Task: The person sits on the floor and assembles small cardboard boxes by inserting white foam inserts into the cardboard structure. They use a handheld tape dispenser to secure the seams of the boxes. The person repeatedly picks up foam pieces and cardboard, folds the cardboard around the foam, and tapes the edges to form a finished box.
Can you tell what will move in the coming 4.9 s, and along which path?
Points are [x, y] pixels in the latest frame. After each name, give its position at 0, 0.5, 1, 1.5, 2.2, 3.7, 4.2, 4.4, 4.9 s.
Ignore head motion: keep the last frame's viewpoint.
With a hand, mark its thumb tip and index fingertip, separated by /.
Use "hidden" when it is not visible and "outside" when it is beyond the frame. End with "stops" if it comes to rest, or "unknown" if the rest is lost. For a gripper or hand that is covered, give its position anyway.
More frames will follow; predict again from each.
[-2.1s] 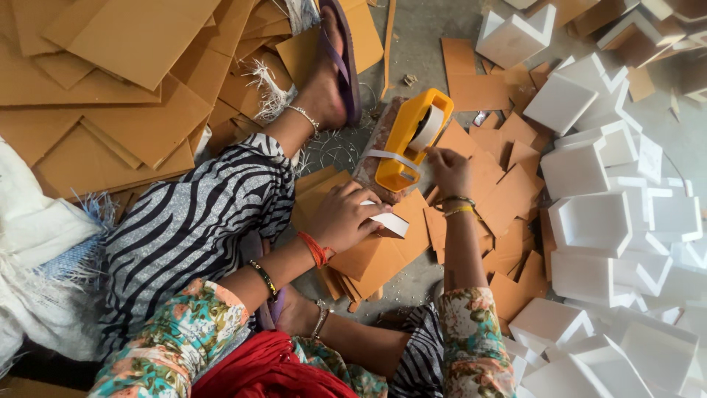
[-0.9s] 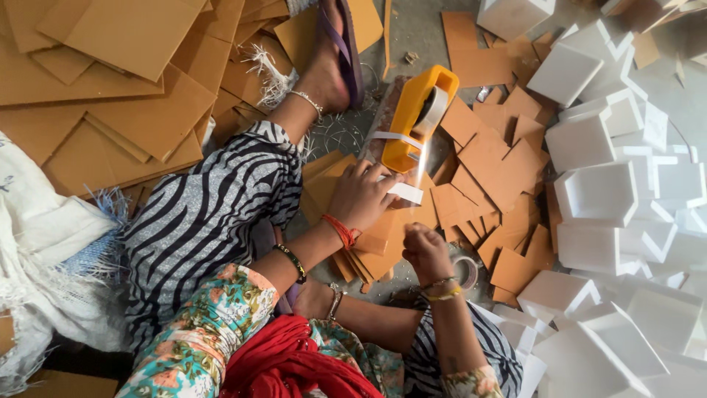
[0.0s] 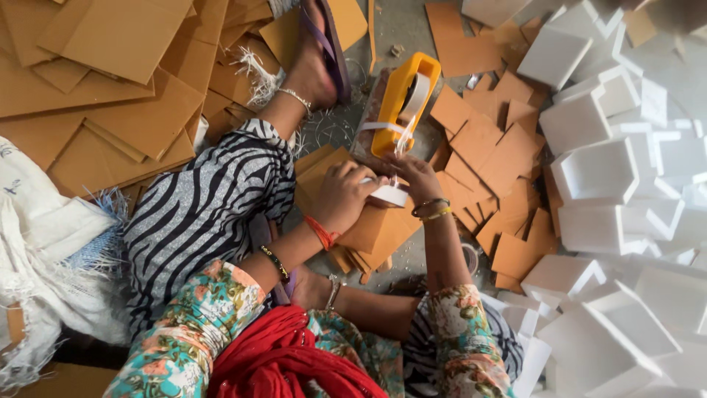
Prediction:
white foam corner clad in cardboard: [373, 210] [383, 224] [377, 226] [384, 225] [387, 228] hidden hidden hidden hidden
white foam corner piece: [608, 343] [608, 343] [608, 343] [608, 343] [608, 343] [608, 343] [608, 343] [650, 284] [419, 220]
left hand: [372, 188]/[387, 179] [385, 243]/[402, 240] [374, 210]/[357, 155] [372, 197]/[370, 181] [384, 215]/[376, 183] [313, 184]/[317, 182] [285, 179]/[285, 182] [294, 176]/[294, 174] [318, 201]/[320, 169]
right hand: [396, 157]/[386, 160] [412, 217]/[410, 205] [422, 220]/[415, 199] [417, 127]/[415, 133] [397, 149]/[397, 161] [674, 183]/[665, 176] [590, 266]/[615, 262] [624, 268]/[646, 267] [423, 219]/[431, 192]

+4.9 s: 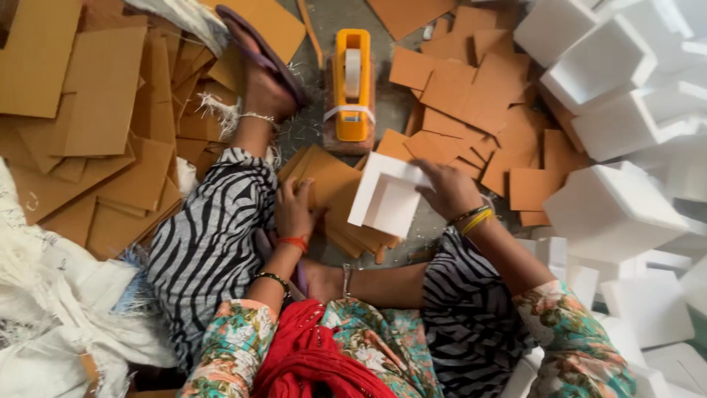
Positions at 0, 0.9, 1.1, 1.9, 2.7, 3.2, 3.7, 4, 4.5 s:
white foam corner piece: [387, 196] [354, 203] [358, 205] [362, 199] [353, 220] [348, 184] [353, 180] [346, 198] [325, 188]
orange notched cardboard liner: [473, 97] [473, 97] [473, 97] [491, 62] [344, 207] [331, 228] [354, 209] [344, 227] [323, 219]
tan L-shaped cardboard sheet: [337, 188] [337, 188] [337, 188] [337, 188] [337, 188] [337, 188] [337, 188] [377, 156] [334, 168]
left hand: [323, 207]/[311, 178] [329, 208]/[327, 169] [336, 208]/[331, 172] [339, 199]/[333, 163] [340, 194]/[338, 178] [334, 200]/[339, 174] [337, 195]/[325, 161] [321, 217]/[312, 179] [314, 207]/[294, 173]
right hand: [416, 189]/[413, 159] [469, 119]/[487, 83] [476, 122]/[486, 94] [478, 91]/[483, 78] [400, 215]/[392, 218] [361, 261]/[338, 233] [352, 259]/[339, 211] [370, 181]/[379, 184] [352, 207]/[357, 181]

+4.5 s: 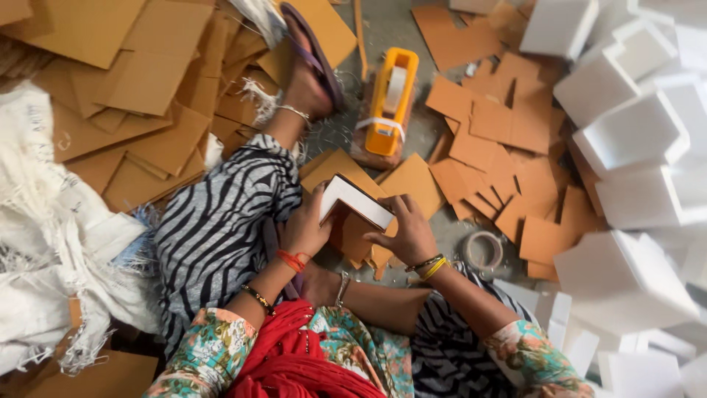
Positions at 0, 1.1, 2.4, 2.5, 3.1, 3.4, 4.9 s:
white foam corner piece: [353, 202] [365, 176] [371, 190] [358, 162] [376, 183] [371, 187] [379, 181]
orange notched cardboard liner: [353, 232] [347, 208] [370, 211] [354, 186] [353, 216] [346, 219] [357, 211]
tan L-shaped cardboard sheet: [359, 186] [371, 163] [383, 167] [353, 137] hidden hidden hidden
left hand: [332, 218]/[322, 181] [345, 181]/[358, 154] [341, 192]/[351, 168] [324, 170]/[312, 142] [376, 181]/[376, 167] [377, 180]/[377, 168] [377, 178]/[387, 173]
right hand: [373, 228]/[383, 204] [393, 189]/[391, 205] [410, 190]/[410, 175] [400, 188]/[404, 168] [403, 171]/[405, 157] [420, 113]/[420, 124] [412, 168]/[422, 164]

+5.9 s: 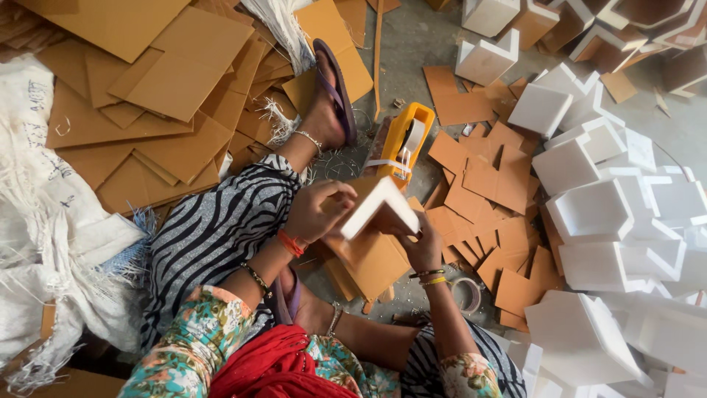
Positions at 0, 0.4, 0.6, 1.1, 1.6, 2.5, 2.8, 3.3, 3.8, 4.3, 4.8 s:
white foam corner piece: [378, 210] [373, 226] [372, 229] [381, 224] [380, 223] [382, 228] [371, 238] [382, 244] [384, 242] [391, 255] [380, 294]
orange notched cardboard liner: [373, 234] [355, 254] [355, 256] [359, 254] [362, 252] [360, 233] hidden hidden hidden hidden hidden
tan L-shaped cardboard sheet: [362, 190] hidden hidden hidden hidden [406, 244] [380, 247] [390, 255] [394, 254] [399, 266] [381, 328]
left hand: [360, 206]/[357, 190] [381, 226]/[383, 213] [377, 239]/[382, 217] [379, 222]/[386, 213] [384, 230]/[382, 209] [362, 213]/[349, 167] [369, 219]/[362, 202] [381, 215]/[378, 204] [387, 228]/[377, 203] [393, 257]/[394, 220] [369, 339]/[400, 305]
right hand: [391, 229]/[403, 213] [407, 203]/[405, 194] [408, 165]/[413, 174] [379, 236]/[386, 244] [393, 189]/[388, 194] [420, 235]/[413, 220] [421, 188]/[421, 194] [412, 202]/[409, 205] [405, 207]/[414, 209] [425, 197]/[410, 209] [403, 262]/[402, 240]

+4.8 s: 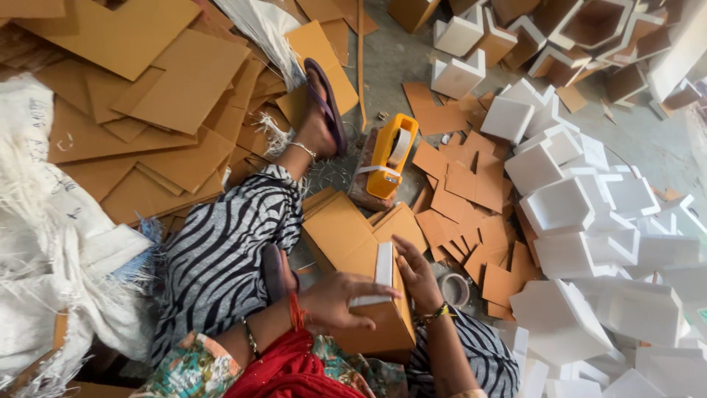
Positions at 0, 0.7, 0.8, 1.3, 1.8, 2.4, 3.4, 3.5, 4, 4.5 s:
white foam corner piece: [557, 207] [557, 207] [557, 207] [557, 207] [576, 224] [398, 247] [366, 267] [360, 272] [356, 267] [370, 266]
orange notched cardboard liner: hidden hidden hidden [427, 234] [427, 234] [427, 234] [427, 234] [427, 234] [427, 234] [450, 221]
tan L-shaped cardboard sheet: [345, 232] [345, 232] [345, 232] [345, 232] [345, 232] [345, 232] [340, 237] [341, 234] [394, 237] [394, 237]
left hand: [372, 329]/[399, 295] [333, 269]/[336, 256] [334, 270]/[336, 259] [324, 291]/[331, 266] [327, 295]/[332, 269] [331, 252]/[329, 241] [325, 227]/[313, 211] [338, 229]/[326, 212] [338, 257]/[345, 224] [351, 258]/[359, 225]
right hand: [396, 260]/[393, 241] [670, 216]/[658, 204] [582, 237]/[579, 236] [522, 228]/[541, 222] [573, 237]/[594, 239] [425, 248]/[435, 232] [386, 270]/[383, 239] [380, 274]/[379, 243] [434, 247]/[433, 220] [449, 234]/[454, 222]

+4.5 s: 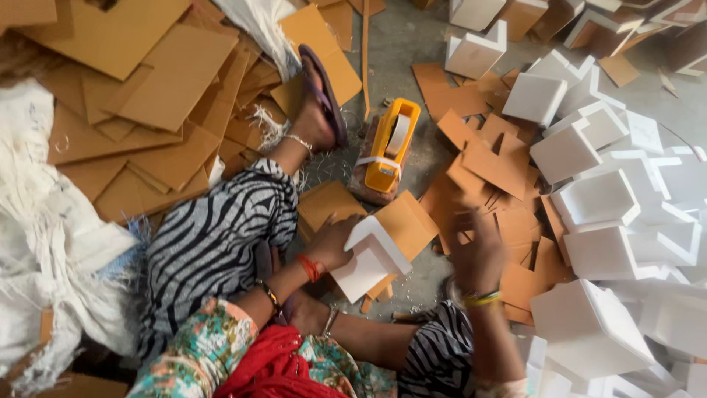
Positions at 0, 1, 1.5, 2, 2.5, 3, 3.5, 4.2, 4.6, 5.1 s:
white foam corner piece: [370, 259] [367, 234] [368, 247] [373, 249] [364, 252] [356, 226] [362, 220] [363, 222] [378, 263] [353, 200]
orange notched cardboard liner: [455, 210] [347, 257] [360, 281] [363, 271] [354, 275] [352, 259] [358, 251] [355, 252] [371, 280] [362, 223]
tan L-shaped cardboard sheet: [404, 224] [404, 224] [404, 224] [404, 224] [400, 232] [369, 211] [373, 208] [365, 221] [360, 229] hidden
left hand: [353, 250]/[360, 214] [362, 250]/[359, 217] [356, 244]/[364, 219] [356, 251]/[366, 213] [338, 256]/[356, 217] [351, 222]/[364, 207] [347, 218]/[357, 205] [348, 218]/[361, 209] [356, 253]/[371, 247] [325, 207]/[332, 184]
right hand: [453, 225]/[459, 211] [344, 306]/[340, 282] [351, 326]/[351, 287] [340, 316]/[336, 287] [439, 227]/[426, 229] [386, 212]/[380, 217] [401, 216]/[396, 229] [394, 181]/[389, 191] [403, 247]/[399, 247] [387, 228]/[397, 215]

